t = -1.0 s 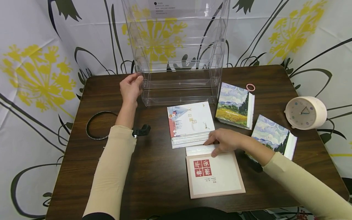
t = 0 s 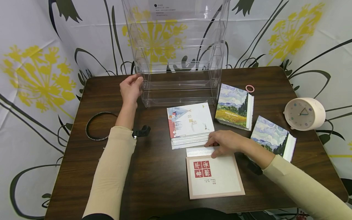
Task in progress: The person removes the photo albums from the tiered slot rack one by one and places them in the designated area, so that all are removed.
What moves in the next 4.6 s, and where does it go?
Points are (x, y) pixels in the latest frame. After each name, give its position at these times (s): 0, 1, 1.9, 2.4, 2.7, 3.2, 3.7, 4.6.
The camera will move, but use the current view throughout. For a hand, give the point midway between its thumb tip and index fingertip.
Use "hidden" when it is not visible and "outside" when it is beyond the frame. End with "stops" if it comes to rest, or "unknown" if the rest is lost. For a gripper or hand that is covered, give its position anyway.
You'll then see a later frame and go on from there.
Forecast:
left hand: (135, 77) (136, 77) (136, 77) (135, 77) (135, 77) (131, 69) (120, 16) unknown
right hand: (201, 152) (216, 76) (210, 68) stops

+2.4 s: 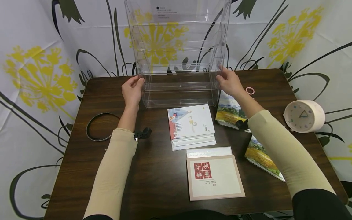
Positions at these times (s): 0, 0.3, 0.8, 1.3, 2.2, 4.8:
left hand: (137, 78) (137, 78) (132, 70) (123, 18) unknown

